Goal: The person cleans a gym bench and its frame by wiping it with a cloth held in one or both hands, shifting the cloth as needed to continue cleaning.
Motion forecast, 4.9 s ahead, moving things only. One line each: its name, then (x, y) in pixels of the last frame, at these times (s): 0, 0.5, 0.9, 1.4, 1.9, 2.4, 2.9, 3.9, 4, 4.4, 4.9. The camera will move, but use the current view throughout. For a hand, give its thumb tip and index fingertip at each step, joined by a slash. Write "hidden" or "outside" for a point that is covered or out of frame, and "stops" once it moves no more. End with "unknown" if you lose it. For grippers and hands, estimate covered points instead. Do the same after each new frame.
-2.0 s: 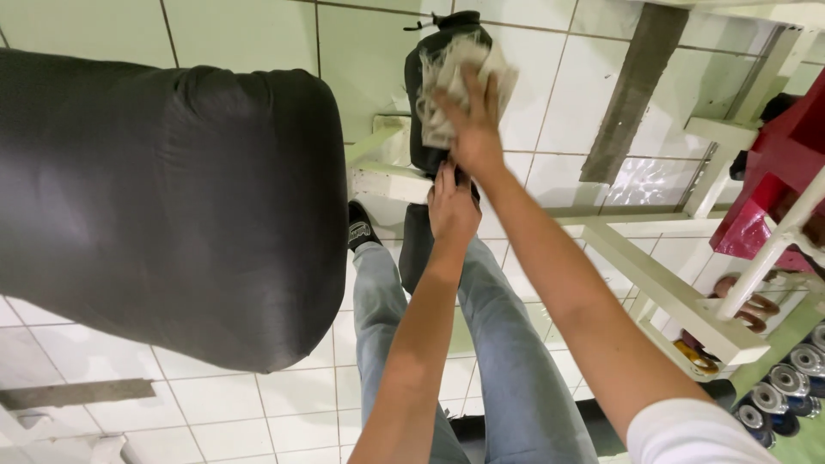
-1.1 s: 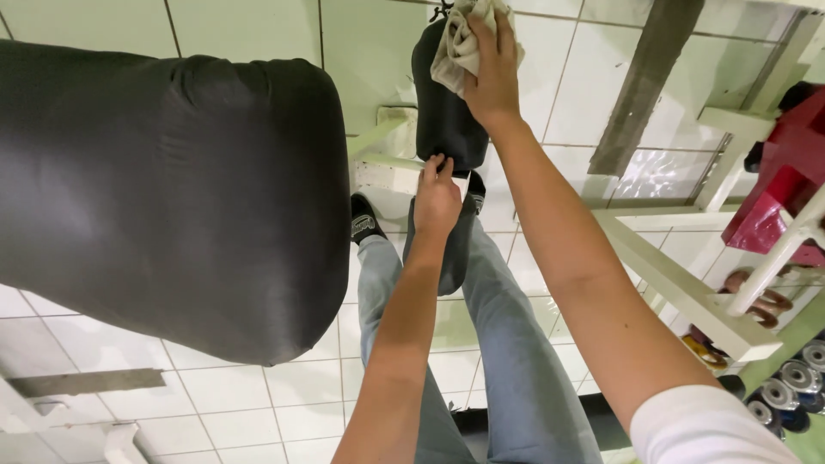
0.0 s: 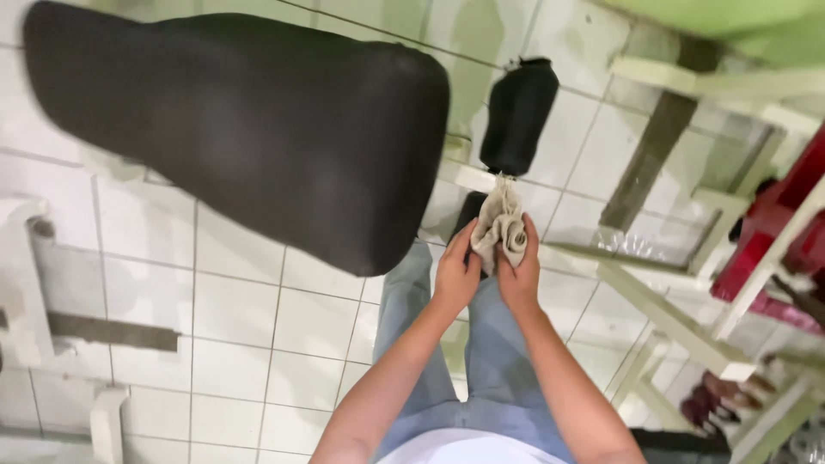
off-white cleaning cloth: (500, 227) (466, 331) (457, 407) (371, 447) outside (118, 460) outside (10, 194) (38, 179) (93, 127) (94, 126)
left hand: (473, 252)/(475, 219) (423, 336)/(407, 312) (424, 390)/(408, 364) (358, 426)/(337, 403) outside/(227, 462) outside/(124, 445) outside (40, 215)/(24, 202) (66, 200)/(52, 190) (110, 194)/(103, 188) (98, 186)/(93, 180)
right hand: (501, 247)/(526, 215) (480, 345)/(483, 307) (479, 419)/(469, 385) (396, 444)/(368, 436) outside outside outside (15, 204)/outside (42, 188)/(1, 172) (106, 149)/(89, 139) (109, 148)/(89, 141)

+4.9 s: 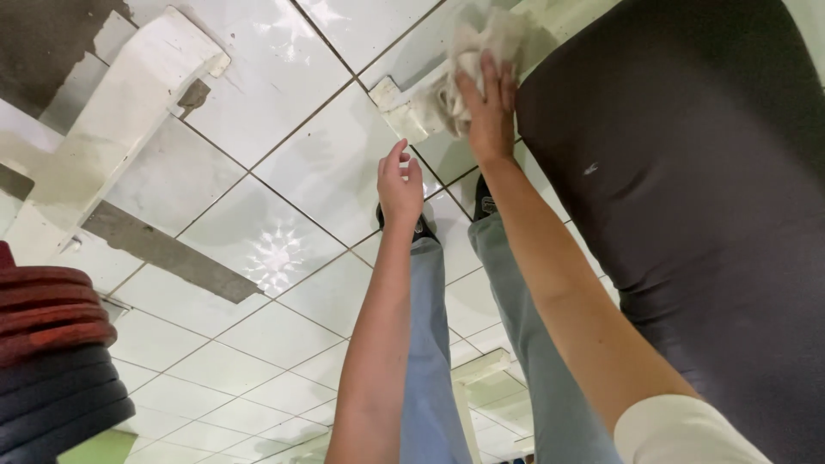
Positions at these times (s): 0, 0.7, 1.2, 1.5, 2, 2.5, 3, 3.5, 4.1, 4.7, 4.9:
off-white cleaning cloth: (477, 71) (454, 88) (428, 97) (452, 96) (461, 97) (461, 80) (490, 58) (515, 76) outside hidden hidden
left hand: (414, 160)/(404, 139) (393, 174)/(386, 157) (384, 174)/(377, 156) (399, 178)/(392, 160) (405, 168)/(398, 147) (422, 139)/(403, 107) (429, 148)/(410, 116) (483, 115)/(465, 79) outside unknown
right hand: (463, 113)/(444, 81) (453, 147)/(429, 113) (441, 138)/(414, 122) (442, 144)/(421, 111) (450, 146)/(431, 113) (442, 133)/(430, 103) (464, 112)/(461, 58) (548, 136)/(557, 52) outside unknown

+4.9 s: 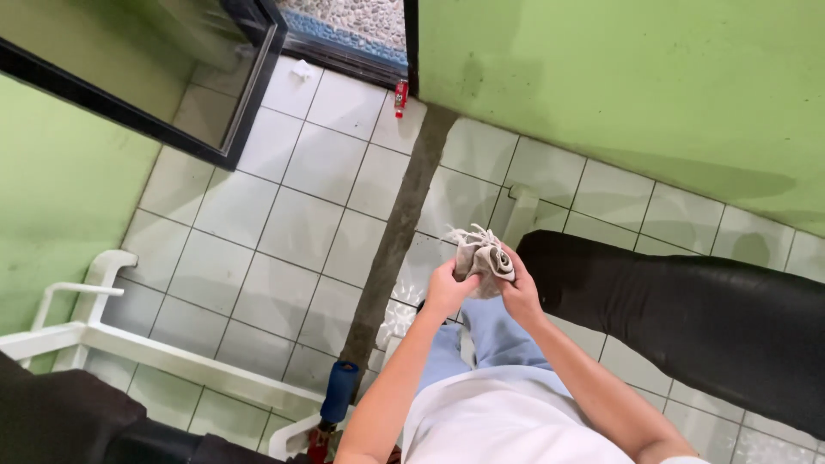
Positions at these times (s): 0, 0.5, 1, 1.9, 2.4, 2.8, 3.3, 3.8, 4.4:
off-white cleaning cloth: (483, 262) (513, 190) (529, 120) (518, 180) (534, 142) (502, 142) (491, 185) (516, 218) (519, 225)
left hand: (479, 276)/(474, 261) (503, 198)/(503, 183) (518, 119)/(528, 89) (499, 173)/(539, 171) (499, 131)/(543, 131) (485, 126)/(511, 134) (476, 174)/(481, 170) (502, 199)/(517, 201) (506, 193)/(520, 204)
right hand: (493, 274)/(498, 244) (520, 191)/(533, 171) (535, 132)/(556, 118) (511, 193)/(535, 197) (522, 129)/(550, 168) (511, 172)/(511, 150) (499, 194)/(509, 206) (504, 211)/(519, 222) (506, 218)/(524, 225)

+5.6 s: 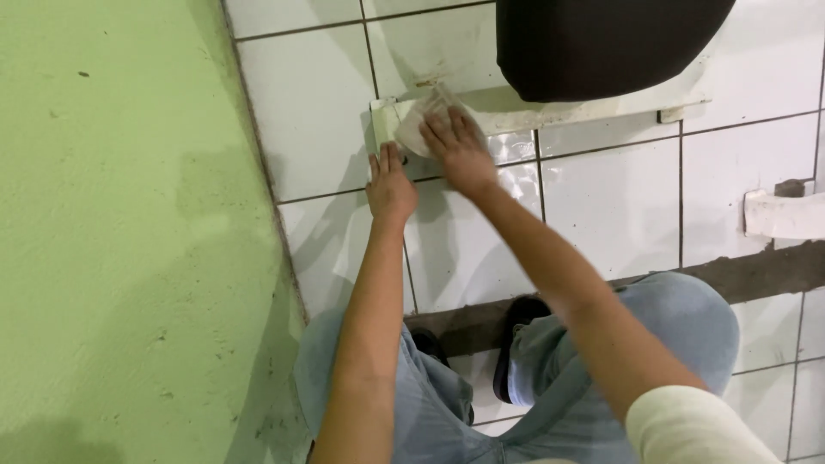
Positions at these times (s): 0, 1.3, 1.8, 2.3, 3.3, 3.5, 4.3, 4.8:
off-white cleaning cloth: (436, 122) (487, 119) (443, 115) (465, 121) (423, 131) (421, 136) (448, 127) (493, 124)
left hand: (407, 183)/(390, 143) (429, 167)/(420, 134) (422, 167)/(414, 132) (415, 179)/(406, 142) (410, 174)/(395, 140) (380, 168)/(364, 142) (402, 162)/(390, 133) (426, 167)/(419, 137)
right hand: (442, 150)/(423, 123) (471, 152)/(479, 107) (436, 154)/(433, 116) (451, 159)/(449, 115) (420, 164)/(404, 132) (408, 163)/(385, 141) (451, 161)/(425, 128) (478, 142)/(486, 97)

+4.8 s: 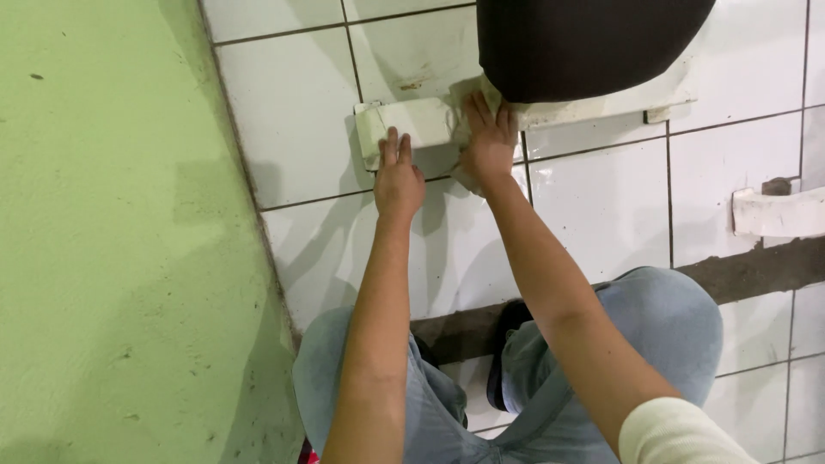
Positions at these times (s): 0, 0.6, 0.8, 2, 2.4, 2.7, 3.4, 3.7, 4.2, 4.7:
off-white cleaning cloth: (480, 125) (447, 118) (480, 124) (418, 112) (400, 130) (398, 140) (451, 141) (481, 128) (450, 129) (455, 140)
left hand: (413, 169)/(406, 138) (412, 171)/(404, 132) (419, 178)/(404, 134) (405, 179)/(392, 138) (368, 173)/(339, 145) (369, 175)/(337, 151) (412, 177)/(413, 138) (419, 177)/(420, 133) (420, 176)/(423, 131) (396, 187)/(381, 138)
right hand: (466, 143)/(472, 97) (438, 161)/(432, 111) (464, 155)/(462, 108) (410, 154)/(394, 103) (382, 162)/(361, 135) (368, 162)/(360, 145) (450, 180)/(432, 142) (469, 157)/(465, 115) (442, 166)/(439, 117) (444, 174)/(433, 131)

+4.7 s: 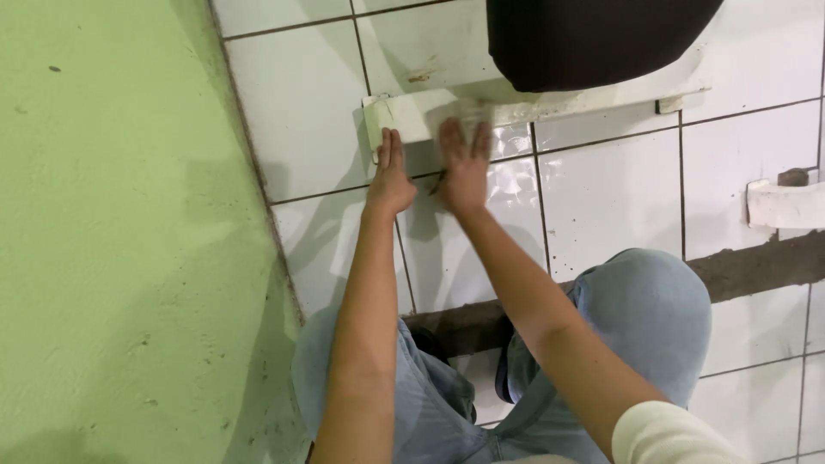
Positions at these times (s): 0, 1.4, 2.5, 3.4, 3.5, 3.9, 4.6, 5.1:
off-white cleaning cloth: (464, 131) (478, 115) (523, 131) (582, 118) (585, 120) (575, 128) (597, 111) (567, 118)
left hand: (405, 180)/(390, 131) (399, 156)/(388, 128) (442, 159)/(416, 120) (508, 171)/(510, 120) (508, 176)/(509, 122) (498, 176)/(511, 124) (492, 178)/(509, 124) (498, 182)/(510, 125)
right hand: (453, 167)/(442, 123) (477, 148)/(450, 116) (531, 159)/(514, 129) (556, 145)/(555, 114) (561, 145)/(572, 110) (561, 163)/(576, 118) (583, 147)/(581, 108) (555, 149)/(552, 116)

